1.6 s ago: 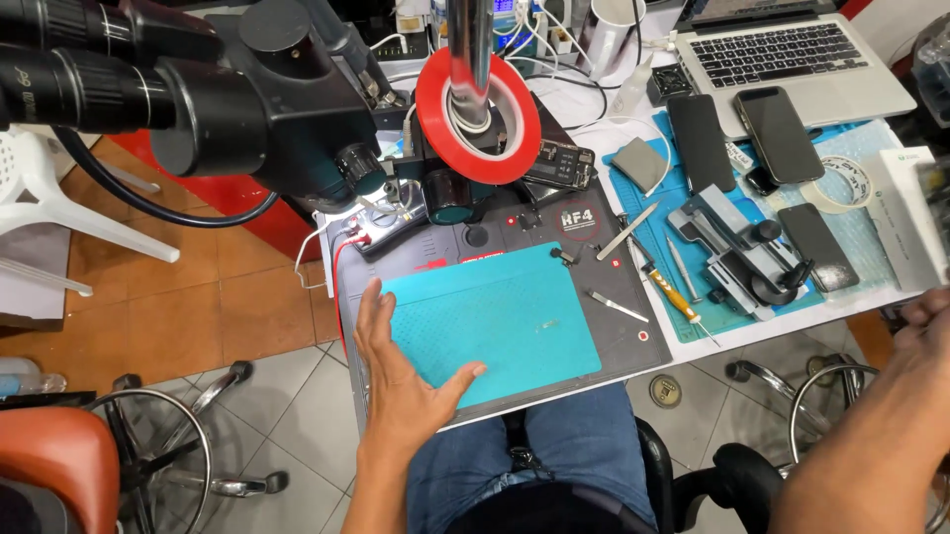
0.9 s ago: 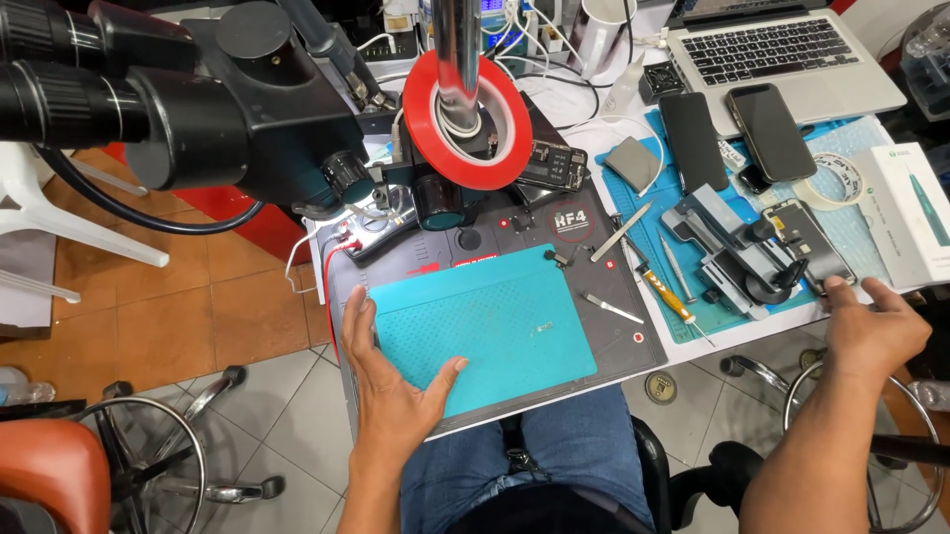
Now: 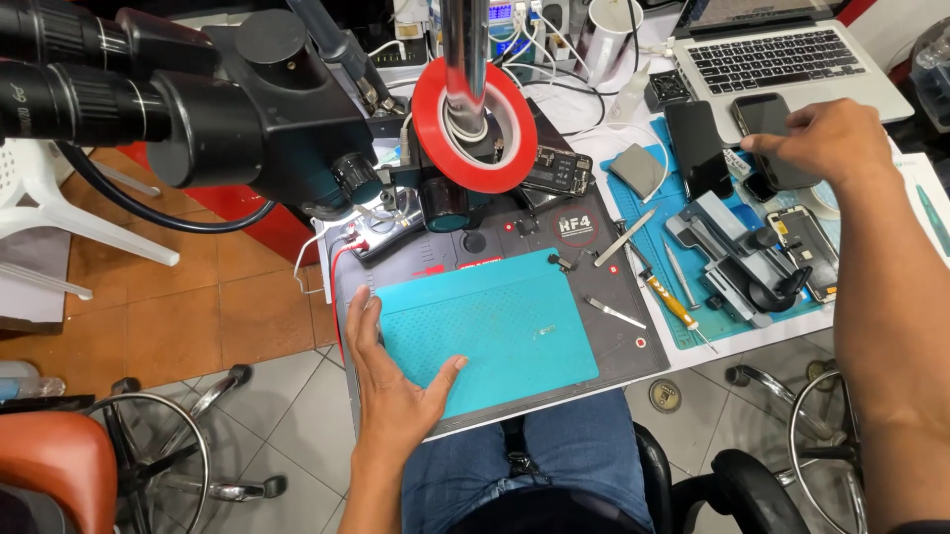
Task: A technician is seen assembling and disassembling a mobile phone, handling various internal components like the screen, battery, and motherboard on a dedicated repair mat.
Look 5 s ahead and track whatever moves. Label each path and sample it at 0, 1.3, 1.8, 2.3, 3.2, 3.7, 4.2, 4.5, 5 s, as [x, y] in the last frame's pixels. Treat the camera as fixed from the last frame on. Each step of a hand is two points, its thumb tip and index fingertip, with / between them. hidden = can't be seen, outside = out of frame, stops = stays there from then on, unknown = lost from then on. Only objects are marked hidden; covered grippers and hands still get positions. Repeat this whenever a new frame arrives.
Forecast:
black GX screen box: [546, 136] [546, 136] [546, 136] [546, 136] [544, 163] [551, 128] [546, 349] [468, 374] [446, 375]
opened phone chassis: [558, 171] [555, 170] [566, 163] [628, 165] [618, 168] stops
clear plastic wrap: hidden hidden hidden hidden hidden [565, 126] [552, 348] [489, 371] [484, 371]
left hand: [460, 355]/[378, 303] [454, 351]/[381, 298] [454, 349]/[379, 294] [453, 352]/[379, 296] [454, 351]/[383, 297] [451, 351]/[381, 297] [507, 403]/[460, 307] [486, 417]/[496, 335] [486, 413]/[488, 342]
right hand: [742, 138]/[792, 129] [552, 212]/[573, 141] [576, 204]/[600, 172] [611, 195]/[673, 190] [549, 190]/[610, 162] [562, 176]/[607, 153] [582, 434]/[596, 313] [525, 456]/[530, 343] [527, 444]/[516, 350]

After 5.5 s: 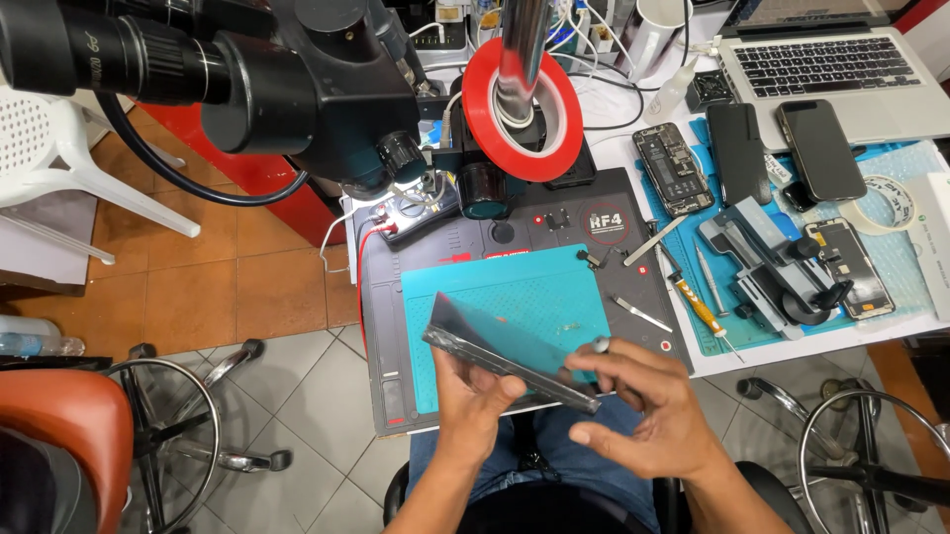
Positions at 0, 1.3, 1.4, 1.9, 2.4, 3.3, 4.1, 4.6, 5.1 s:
black GX screen box: [509, 352] [482, 347] [479, 348] [474, 345] [464, 342] [471, 345] stops
metal tweezers: [640, 313] [640, 313] [640, 313] [642, 312] [532, 286] [505, 279] [512, 335] [523, 370] [539, 354]
clear plastic wrap: [509, 352] [484, 339] [484, 341] [479, 336] [470, 336] [481, 335] stops
left hand: [516, 380]/[465, 308] [472, 325]/[414, 272] [470, 328]/[432, 279] [489, 345]/[467, 309] [489, 345]/[469, 308] [490, 346]/[472, 296] stops
right hand: [571, 424]/[569, 360] [717, 286]/[723, 255] [708, 286]/[712, 256] [623, 301]/[621, 297] [531, 286]/[527, 270] [514, 279]/[511, 279] [526, 330]/[519, 341] [536, 365]/[524, 370] [530, 356]/[519, 356]

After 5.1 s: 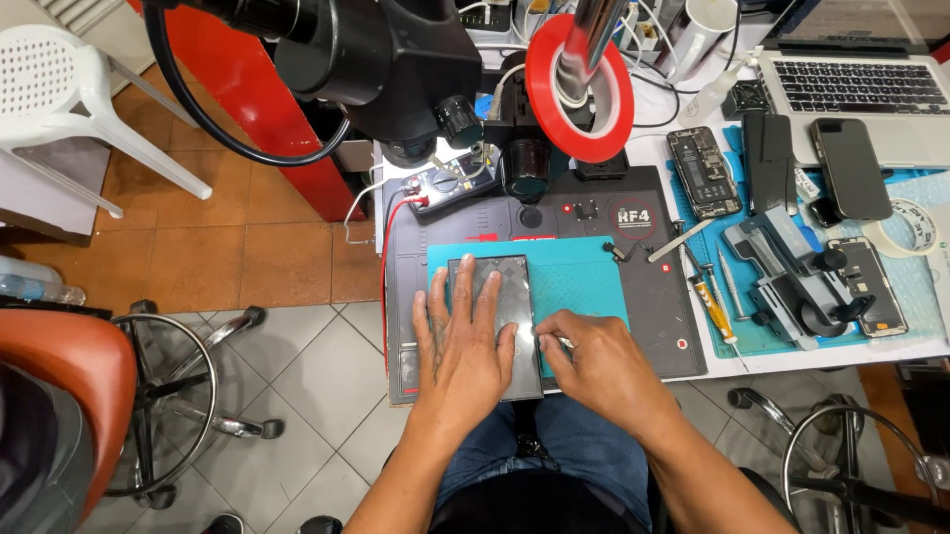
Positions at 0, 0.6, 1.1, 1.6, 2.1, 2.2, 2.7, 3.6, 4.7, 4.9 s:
metal tweezers: [558, 340] [545, 347] [533, 325] [546, 339] [560, 353] [557, 352] [559, 360] [560, 356] [558, 350] [553, 343]
clear plastic wrap: [505, 317] [506, 317] [505, 318] [508, 320] [516, 333] [513, 334] [512, 316] [521, 324] [507, 344] [507, 353]
left hand: [511, 331]/[496, 279] [511, 331]/[496, 279] [517, 333]/[495, 280] [523, 333]/[516, 289] [527, 379]/[550, 310] [527, 403]/[553, 316] [527, 377]/[535, 323] [524, 318]/[530, 314] [528, 355]/[474, 344] [527, 382]/[474, 364]
right hand: [550, 341]/[539, 340] [551, 338]/[544, 350] [544, 322]/[542, 331] [552, 343]/[549, 317] [520, 406]/[537, 352] [520, 406]/[539, 356] [517, 406]/[539, 357] [517, 406]/[539, 358] [516, 404]/[535, 345] [502, 412]/[522, 336]

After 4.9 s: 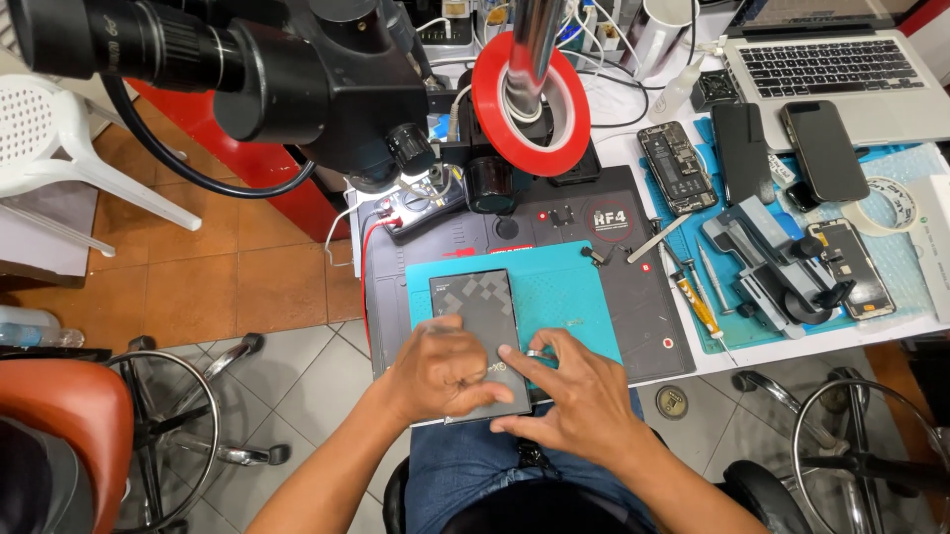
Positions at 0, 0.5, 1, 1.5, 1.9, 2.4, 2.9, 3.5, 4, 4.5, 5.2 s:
metal tweezers: [540, 353] hidden hidden hidden hidden hidden [559, 402] hidden hidden hidden hidden
clear plastic wrap: [490, 371] [461, 403] [478, 395] [493, 390] [501, 392] [506, 391] [511, 398] [509, 399] [512, 399] [512, 438] [502, 441]
left hand: [511, 400]/[458, 384] [466, 492]/[433, 503] [479, 422]/[453, 380] [474, 408]/[474, 408] [486, 418]/[478, 418] [514, 416]/[479, 404] [520, 416]/[479, 397] [517, 415]/[479, 399] [519, 416]/[485, 405] [486, 443]/[491, 461] [499, 449]/[487, 442]
right hand: [492, 429]/[505, 352] [491, 428]/[507, 353] [491, 427]/[505, 351] [492, 425]/[508, 353] [492, 426]/[518, 368] [540, 400]/[544, 337] [544, 396]/[536, 390] [537, 382]/[537, 383] [536, 343]/[531, 334] [496, 351]/[491, 297] [508, 413]/[528, 352]

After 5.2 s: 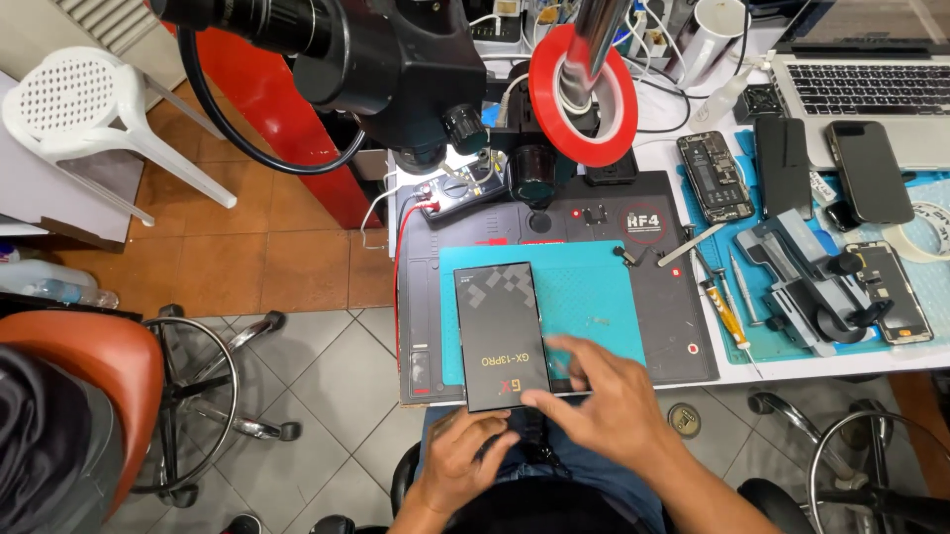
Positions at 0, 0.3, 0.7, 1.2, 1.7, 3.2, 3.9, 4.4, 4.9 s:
black GX screen box: [502, 335] [502, 335] [502, 335] [506, 335] [499, 328] [440, 339] [485, 340] [474, 332] [482, 324]
metal tweezers: hidden [563, 449] [611, 386] [669, 309] [693, 307] stops
clear plastic wrap: [520, 426] [520, 428] [529, 436] [545, 432] [538, 432] [443, 405] [611, 339] [638, 449] [614, 486]
left hand: [515, 436]/[503, 428] [501, 469]/[519, 444] [464, 456]/[478, 447] [525, 411]/[526, 352] [527, 400]/[503, 344] [441, 427]/[411, 373] [444, 392]/[442, 352] [421, 351]/[380, 313] [433, 337]/[396, 298]
right hand: [527, 401]/[550, 344] [527, 458]/[537, 428] [616, 366]/[634, 330] [684, 313]/[683, 298] [606, 361]/[621, 333] [531, 266]/[527, 256] [686, 324]/[699, 327] [724, 437]/[679, 410] [614, 493]/[616, 501]

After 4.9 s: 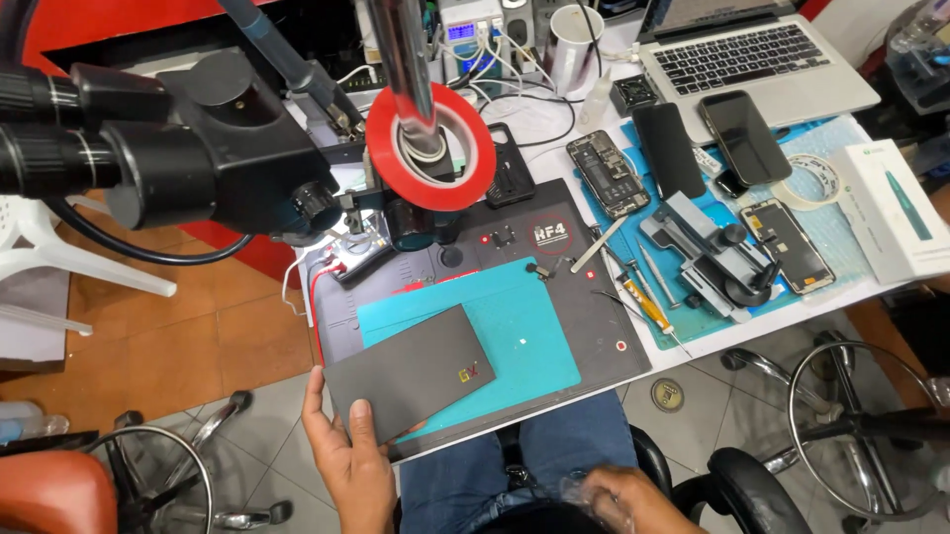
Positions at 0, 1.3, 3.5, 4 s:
black GX screen box: [410, 377] [412, 377] [434, 376] [444, 379]
left hand: [356, 407]/[314, 375] [361, 406]/[316, 372] [433, 412]/[343, 355] [439, 436]/[354, 353]
right hand: [590, 505]/[593, 513] [612, 473]/[624, 438] unknown

